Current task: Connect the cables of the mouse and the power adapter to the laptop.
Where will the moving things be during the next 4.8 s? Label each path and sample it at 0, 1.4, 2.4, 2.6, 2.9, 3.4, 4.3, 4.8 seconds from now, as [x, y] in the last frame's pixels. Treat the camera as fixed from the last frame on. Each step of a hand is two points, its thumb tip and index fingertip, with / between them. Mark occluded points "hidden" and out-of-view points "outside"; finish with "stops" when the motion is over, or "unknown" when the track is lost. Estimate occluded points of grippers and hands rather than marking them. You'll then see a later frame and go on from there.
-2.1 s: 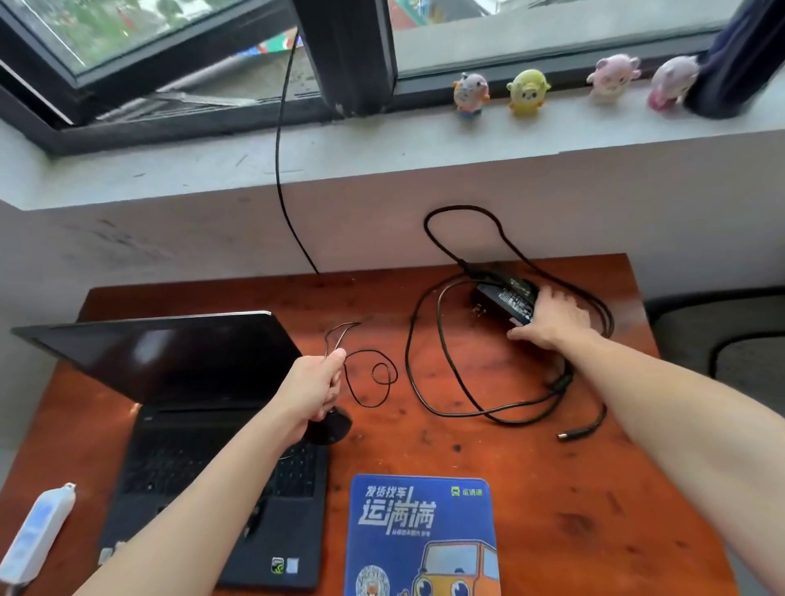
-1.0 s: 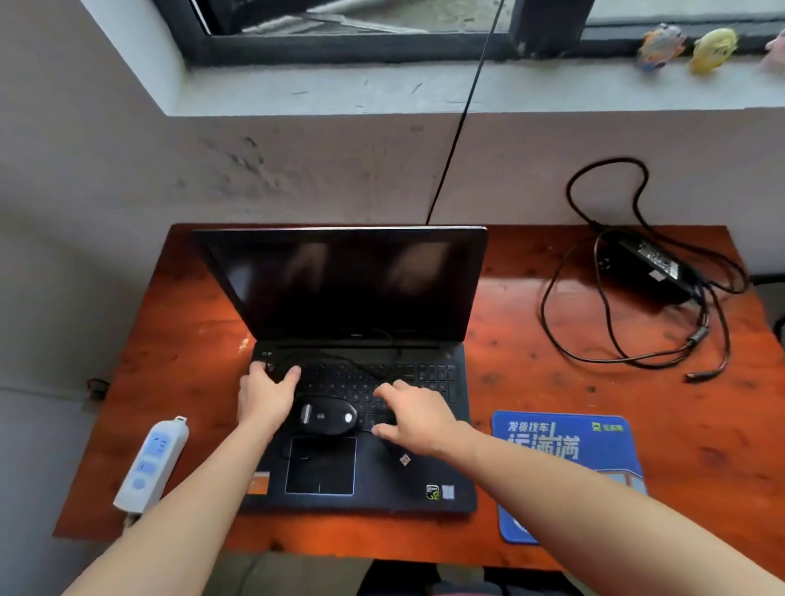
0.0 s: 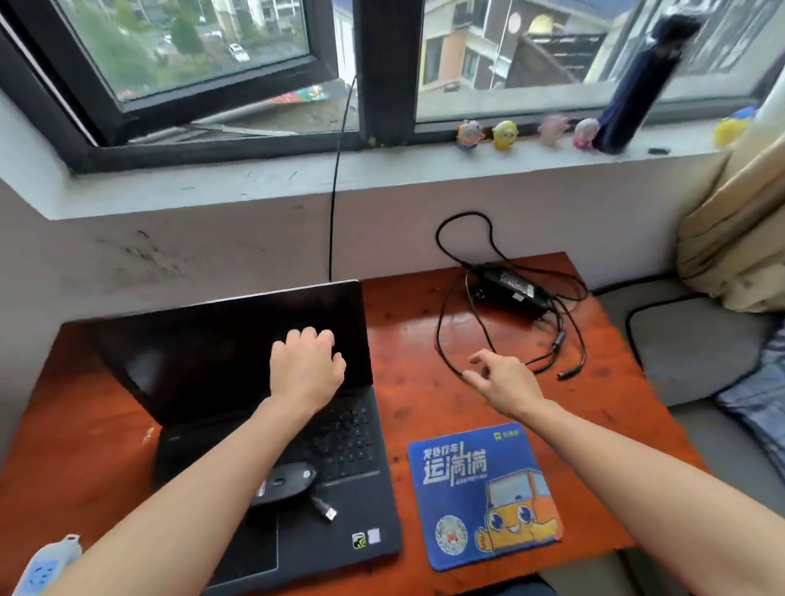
black power adapter with cables: [513, 289] [533, 280] [540, 281] [553, 279] [568, 278] [578, 282] [516, 341] [106, 266]
left hand: [340, 349]/[328, 341] [459, 247]/[459, 261] [415, 282]/[429, 283] [467, 279]/[465, 280] [470, 175]/[427, 232] [268, 76]/[271, 172] [38, 240]/[74, 238] outside
right hand: [465, 371]/[470, 362] [568, 366]/[556, 362] [585, 240]/[573, 270] [659, 144]/[646, 201] [649, 185]/[677, 210] [594, 138]/[580, 195] [296, 135]/[287, 172] [182, 262]/[214, 269]

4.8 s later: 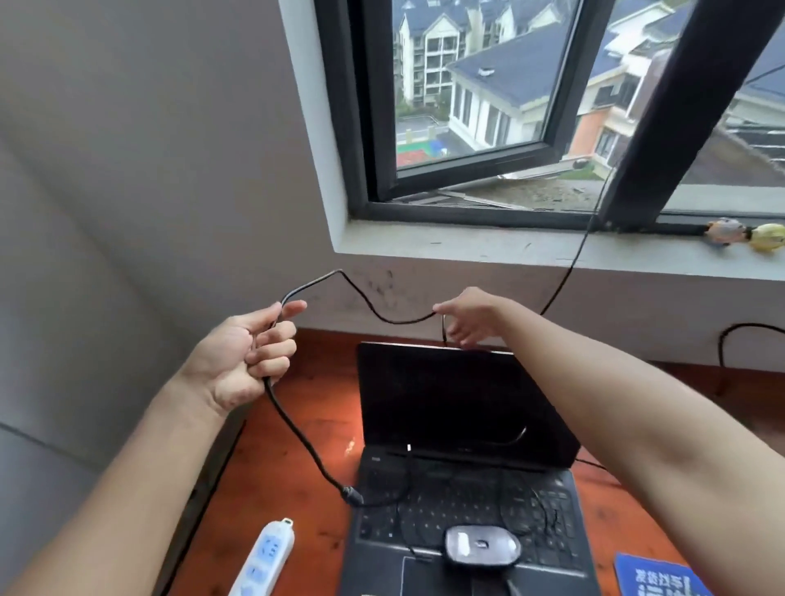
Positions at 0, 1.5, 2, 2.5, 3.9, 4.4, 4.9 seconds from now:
black power adapter with cables: [368, 301] [557, 396] [566, 405] [596, 418] [244, 434] stops
left hand: [286, 308]/[305, 310] [254, 421]/[262, 422] [276, 431]/[285, 416] [327, 482]/[333, 473] [326, 462]/[334, 462] stops
right hand: [432, 311]/[445, 320] [318, 461]/[331, 458] [326, 468]/[342, 476] [342, 487]/[354, 494] [347, 498]/[374, 457] stops

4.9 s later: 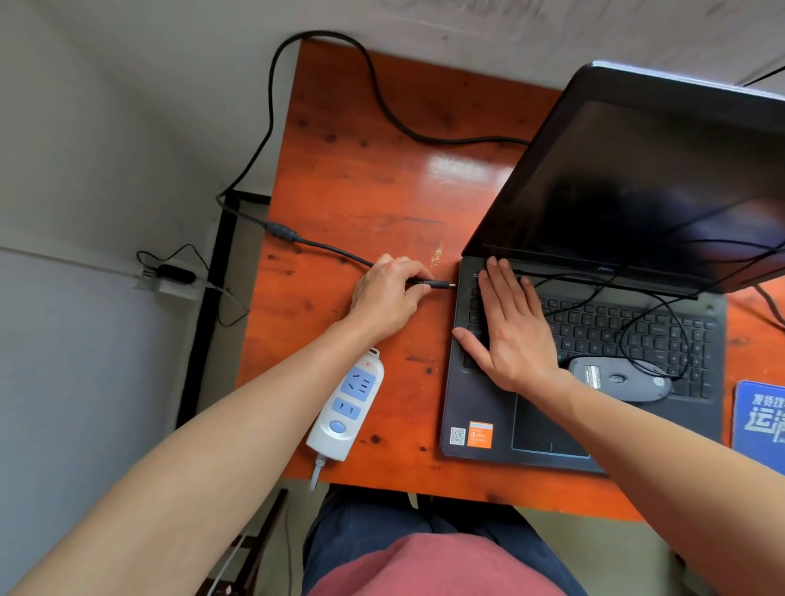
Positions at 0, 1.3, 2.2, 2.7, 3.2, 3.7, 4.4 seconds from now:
black power adapter with cables: [282, 232] [280, 232] [274, 232] [275, 231] [287, 220] outside outside
left hand: [428, 280]/[431, 276] [428, 276]/[433, 272] [434, 269]/[432, 271] [433, 270]/[431, 277] [432, 275]/[436, 275] [494, 317]/[497, 311] outside
right hand: [458, 323]/[487, 271] [457, 324]/[487, 271] [457, 322]/[485, 270] [457, 323]/[486, 273] [456, 326]/[484, 275] [558, 425]/[568, 393] outside

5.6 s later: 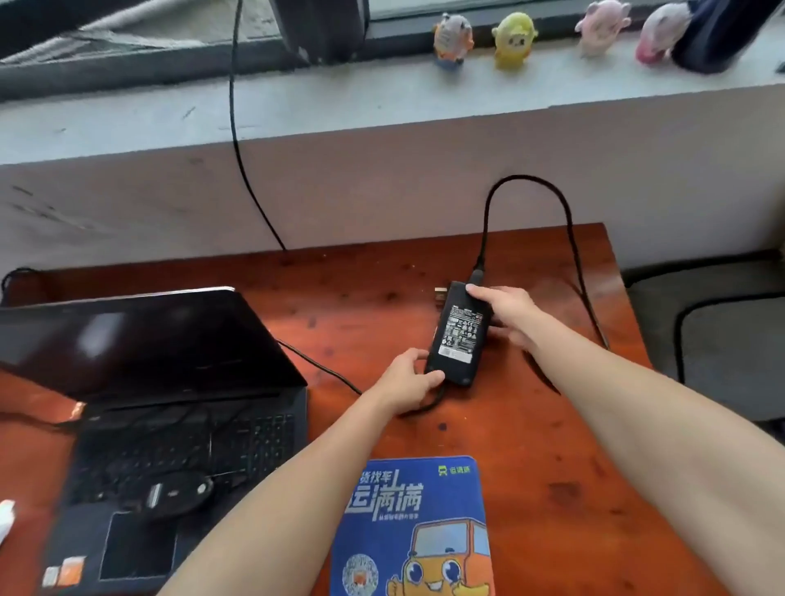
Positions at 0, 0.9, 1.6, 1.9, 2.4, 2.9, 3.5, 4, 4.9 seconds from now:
black power adapter with cables: [460, 333] [379, 269] [354, 278] [347, 278] [342, 281] [339, 292] [230, 353] [217, 345] [292, 274]
left hand: [441, 375]/[430, 356] [354, 357]/[341, 337] [359, 364]/[340, 337] [358, 355]/[347, 346] [381, 357]/[375, 350] [312, 264]/[305, 267] outside outside [10, 202]/outside
right hand: [465, 290]/[473, 293] [402, 256]/[417, 268] [450, 315]/[465, 296] [438, 325]/[433, 317] [408, 365]/[415, 366] [510, 352]/[508, 346] [220, 203]/[252, 240] [80, 231]/[133, 247] [313, 284]/[317, 256]

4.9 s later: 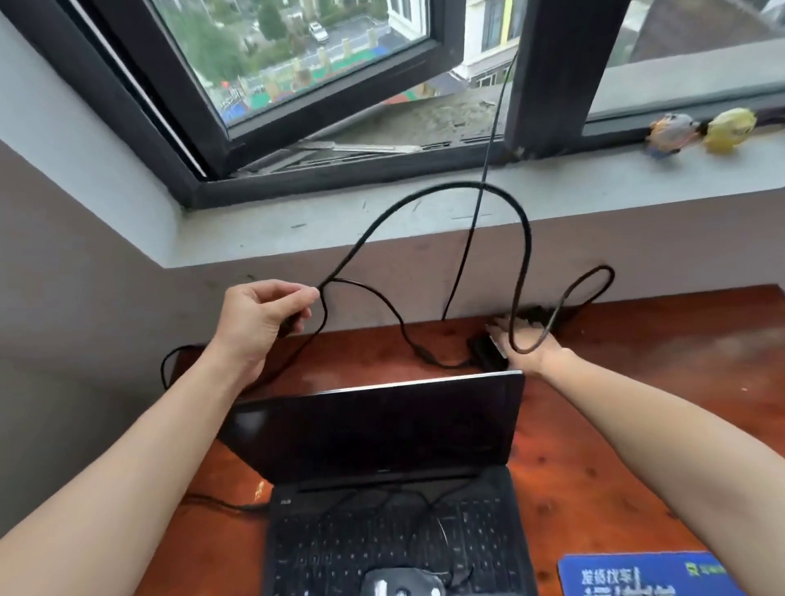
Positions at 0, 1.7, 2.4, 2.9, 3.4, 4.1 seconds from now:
black power adapter with cables: [495, 348] [516, 341] [541, 397] [87, 217] [20, 474] [152, 539]
left hand: [317, 293]/[316, 298] [365, 267]/[363, 270] [252, 203]/[243, 214] outside/[4, 413] outside [40, 585]/[29, 593]
right hand: [497, 356]/[491, 327] [519, 335]/[521, 335] [454, 286]/[479, 249] [159, 256]/[174, 266] [94, 426]/[119, 420] outside

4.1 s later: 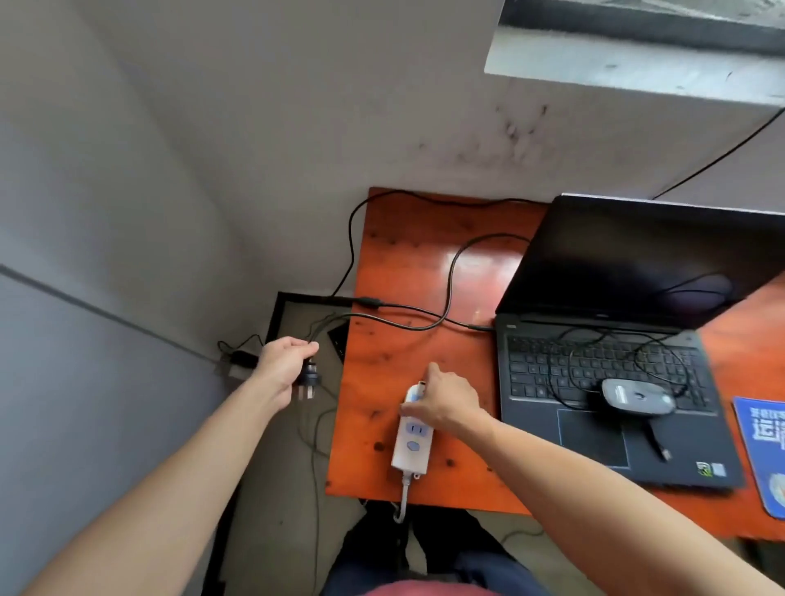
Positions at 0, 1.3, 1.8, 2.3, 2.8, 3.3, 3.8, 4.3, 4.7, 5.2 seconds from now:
black power adapter with cables: [423, 327] [414, 370] [422, 389] [401, 379] [390, 392] [403, 392] [390, 394] [387, 405] stops
white and blue power strip: [415, 430] [386, 423] stops
left hand: [315, 348]/[312, 350] [376, 431]/[353, 431] [400, 463]/[374, 423] [380, 439]/[369, 433] [375, 441]/[365, 434] [376, 438]/[366, 432] [377, 435]/[359, 426] [376, 436]/[360, 429] [375, 438]/[362, 431] [389, 456]/[366, 435]
right hand: [397, 408]/[426, 387] [435, 343]/[431, 352] [417, 384]/[438, 385] [408, 379]/[404, 366] [394, 375]/[387, 373] [399, 385]/[423, 392] [396, 383]/[389, 379] [395, 398]/[385, 392] [383, 396]/[383, 392] [396, 388]/[395, 384]

